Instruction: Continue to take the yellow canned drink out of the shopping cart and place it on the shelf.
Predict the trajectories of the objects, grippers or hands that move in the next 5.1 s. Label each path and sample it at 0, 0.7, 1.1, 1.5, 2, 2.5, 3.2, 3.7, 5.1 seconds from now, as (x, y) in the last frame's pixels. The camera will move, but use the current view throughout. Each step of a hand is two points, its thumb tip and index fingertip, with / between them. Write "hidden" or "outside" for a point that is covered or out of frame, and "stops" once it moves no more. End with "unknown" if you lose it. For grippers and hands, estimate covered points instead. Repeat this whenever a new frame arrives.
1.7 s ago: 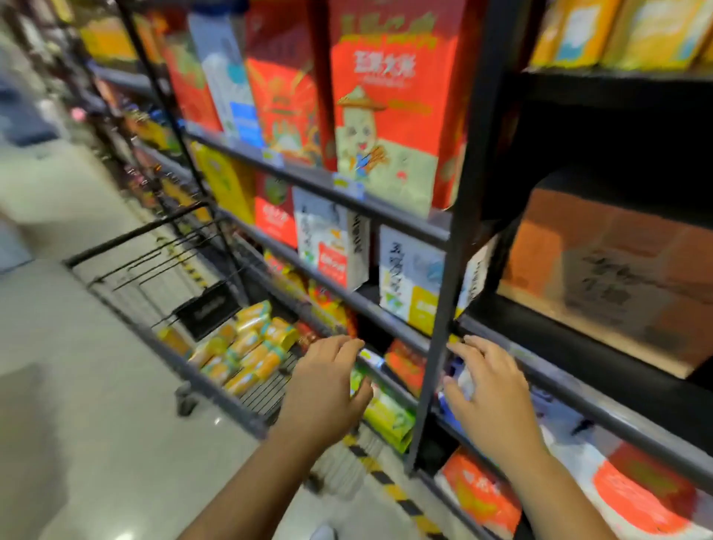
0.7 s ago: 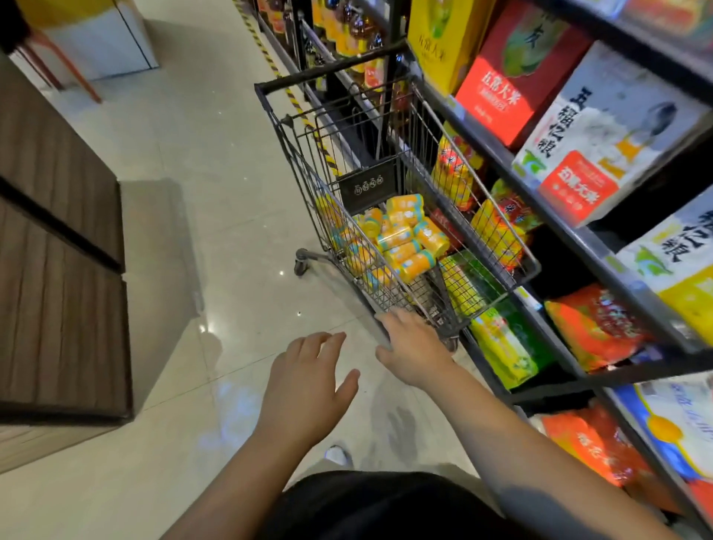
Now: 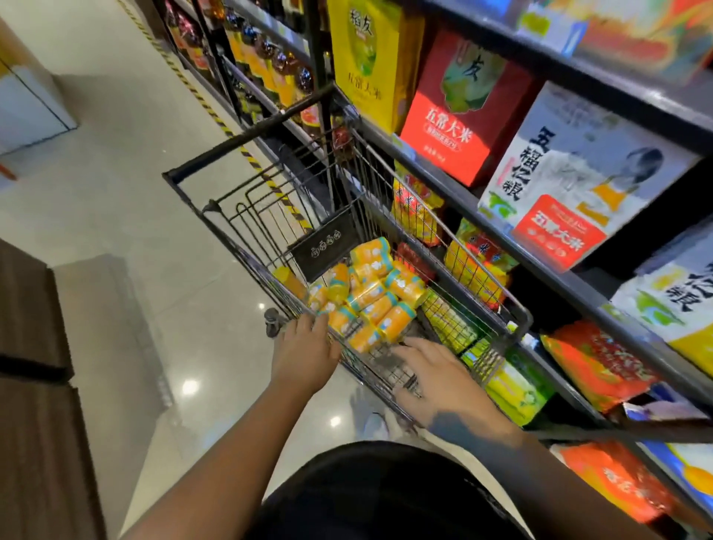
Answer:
yellow can with teal band: hidden hidden hidden (337, 289) (344, 281) (349, 256) (380, 221) (488, 355) hidden
yellow can with teal band: (407, 287) (407, 287) (407, 287) (407, 287) (401, 283) (397, 278) (412, 261) (537, 468) hidden
left hand: (336, 339)/(323, 313) (324, 268)/(323, 257) (340, 275)/(342, 264) (327, 289)/(351, 286) (341, 295)/(358, 282) (356, 264)/(357, 258) (388, 200)/(400, 243) (513, 368)/(519, 361) unknown
right hand: (393, 382)/(389, 340) (381, 285)/(398, 270) (372, 275)/(392, 268) (373, 292)/(391, 284) (392, 294)/(411, 279) (383, 282)/(410, 290) (402, 255)/(414, 262) (517, 453)/(547, 448) unknown

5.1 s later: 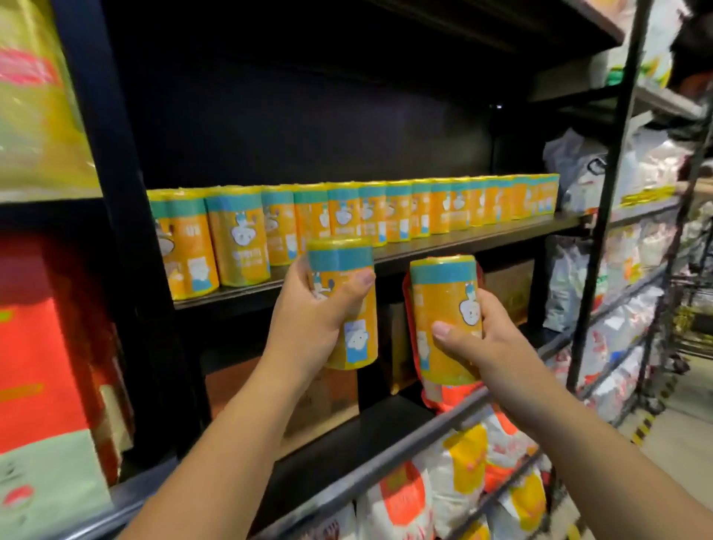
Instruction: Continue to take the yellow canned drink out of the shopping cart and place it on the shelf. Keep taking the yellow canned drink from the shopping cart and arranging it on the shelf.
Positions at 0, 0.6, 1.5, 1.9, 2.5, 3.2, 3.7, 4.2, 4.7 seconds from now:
yellow can with teal band: (344, 303) (344, 218) (299, 230) (303, 229) (311, 226) hidden hidden hidden hidden
yellow can with teal band: (448, 320) (393, 229) (369, 220) (353, 217) (355, 218) hidden hidden hidden hidden
left hand: (378, 275)/(347, 252) (363, 201)/(329, 155) (308, 215)/(276, 184) (307, 214)/(280, 177) (330, 240)/(293, 193) (390, 479)/(366, 461) outside outside unknown
right hand: (432, 329)/(444, 292) (381, 239)/(386, 207) (367, 244)/(375, 216) (352, 255)/(336, 221) (368, 265)/(354, 228) (449, 448)/(432, 435) outside outside unknown

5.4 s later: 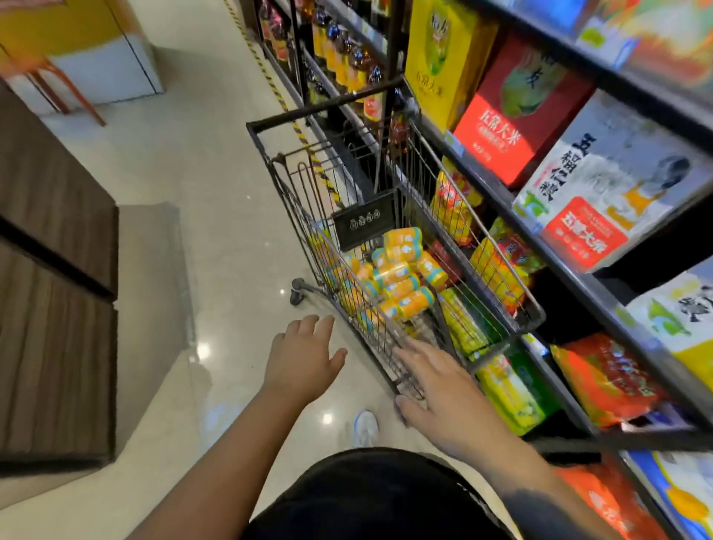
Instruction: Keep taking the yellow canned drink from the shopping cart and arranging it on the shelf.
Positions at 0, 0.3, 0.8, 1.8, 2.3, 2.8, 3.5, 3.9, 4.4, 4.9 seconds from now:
yellow can with teal band: hidden hidden (392, 270) (392, 270) (392, 275) (400, 261) (420, 158) (380, 123) (387, 152) (423, 293)
yellow can with teal band: hidden hidden hidden (419, 279) (416, 299) (423, 296) (457, 201) (414, 160) (392, 186) (400, 373)
left hand: (344, 346)/(330, 314) (360, 289)/(347, 259) (387, 240)/(380, 230) (384, 253)/(382, 248) (383, 285)/(380, 270) (392, 267)/(388, 252) (421, 142)/(417, 141) (391, 91)/(402, 122) (390, 151)/(410, 135) (417, 302)/(464, 297)
right hand: (396, 392)/(391, 341) (393, 296)/(395, 261) (407, 261)/(420, 242) (410, 282)/(426, 282) (404, 287)/(420, 305) (414, 288)/(427, 299) (453, 189)/(464, 199) (410, 146)/(422, 158) (380, 163)/(413, 191) (389, 339)/(435, 374)

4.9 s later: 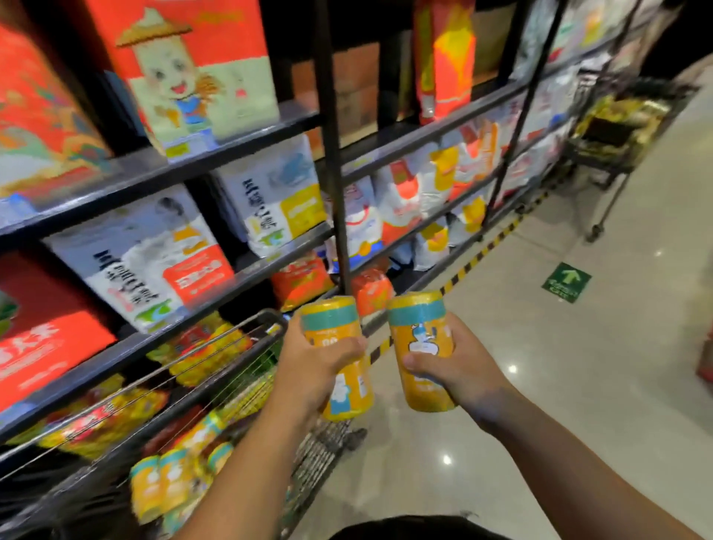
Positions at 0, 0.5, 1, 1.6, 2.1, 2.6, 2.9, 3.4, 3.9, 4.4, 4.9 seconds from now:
yellow can with teal band: (338, 357) (513, 249) (494, 141) (441, 40) outside outside outside outside outside outside outside
yellow can with teal band: (424, 351) (620, 239) (580, 120) (501, 19) outside outside outside outside outside stops
left hand: (365, 347)/(341, 318) (565, 234)/(517, 213) (531, 117)/(499, 112) (466, 21)/(444, 9) outside outside outside outside outside outside (424, 42)/(416, 22)
right hand: (404, 365)/(411, 328) (602, 244)/(599, 221) (558, 125)/(569, 106) (490, 20)/(491, 8) outside outside outside outside outside outside (455, 29)/(448, 25)

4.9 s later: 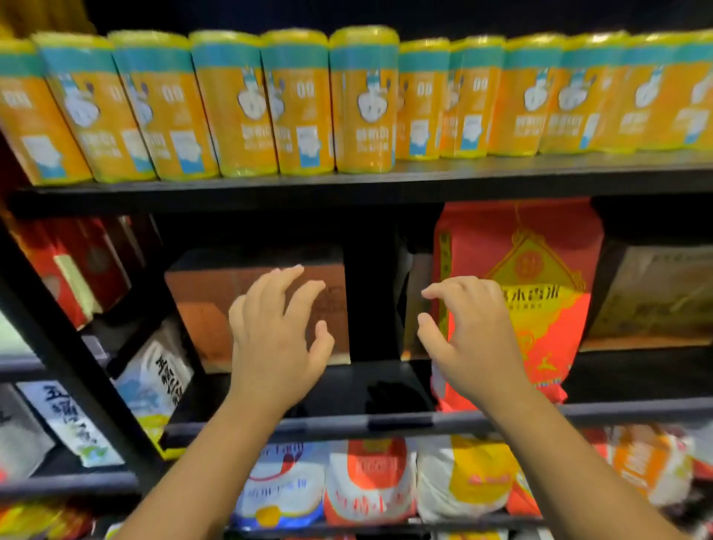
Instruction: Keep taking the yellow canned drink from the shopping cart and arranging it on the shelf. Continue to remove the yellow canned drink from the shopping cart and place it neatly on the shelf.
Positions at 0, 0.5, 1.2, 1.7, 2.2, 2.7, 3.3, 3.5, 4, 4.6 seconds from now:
left hand: (318, 325)/(314, 286) (278, 521)/(269, 478) outside unknown
right hand: (426, 315)/(425, 298) (375, 494)/(372, 460) outside unknown

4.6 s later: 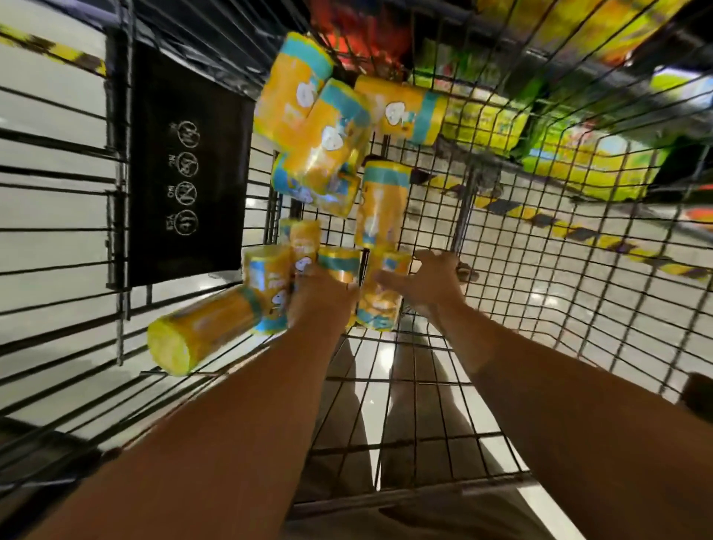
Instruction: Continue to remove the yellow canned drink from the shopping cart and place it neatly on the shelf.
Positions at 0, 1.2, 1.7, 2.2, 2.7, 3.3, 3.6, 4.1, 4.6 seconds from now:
yellow can with teal band: (338, 281) (361, 288) (392, 325) hidden hidden hidden hidden hidden hidden
yellow can with teal band: (383, 289) (433, 303) (538, 303) hidden hidden hidden hidden hidden hidden
left hand: (357, 285)/(309, 269) (391, 298)/(346, 278) (432, 341)/(386, 299) outside/(550, 414) unknown
right hand: (372, 272)/(416, 254) (431, 329)/(436, 277) (508, 328)/(529, 270) unknown

